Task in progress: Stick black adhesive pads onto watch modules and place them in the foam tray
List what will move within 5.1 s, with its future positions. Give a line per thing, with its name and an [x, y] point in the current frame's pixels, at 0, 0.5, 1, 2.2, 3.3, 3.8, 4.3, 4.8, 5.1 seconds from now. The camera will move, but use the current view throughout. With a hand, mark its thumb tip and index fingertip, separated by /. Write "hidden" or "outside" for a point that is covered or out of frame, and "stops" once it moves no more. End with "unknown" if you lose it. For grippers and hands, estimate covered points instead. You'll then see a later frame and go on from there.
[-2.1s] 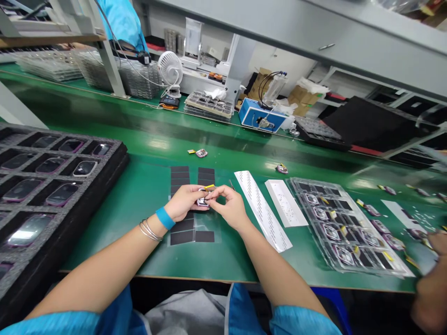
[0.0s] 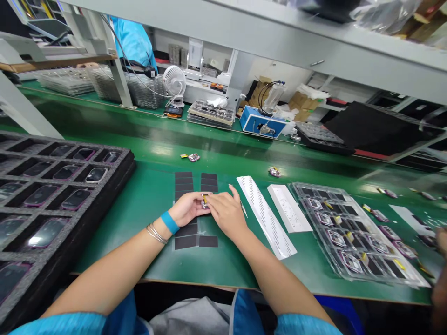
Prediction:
purple watch module with yellow battery: [206, 200] [208, 199] [132, 216] outside outside outside stops
purple watch module with yellow battery: [193, 157] [193, 157] [193, 157] [182, 157] [229, 195] stops
left hand: [208, 198]/[213, 194] [215, 202]/[217, 195] [136, 224]/[143, 192] [10, 164]/outside [13, 169]/outside stops
right hand: [211, 203]/[202, 201] [208, 205]/[207, 188] [216, 195]/[218, 182] [175, 156]/[181, 154] [224, 199]/[233, 184] stops

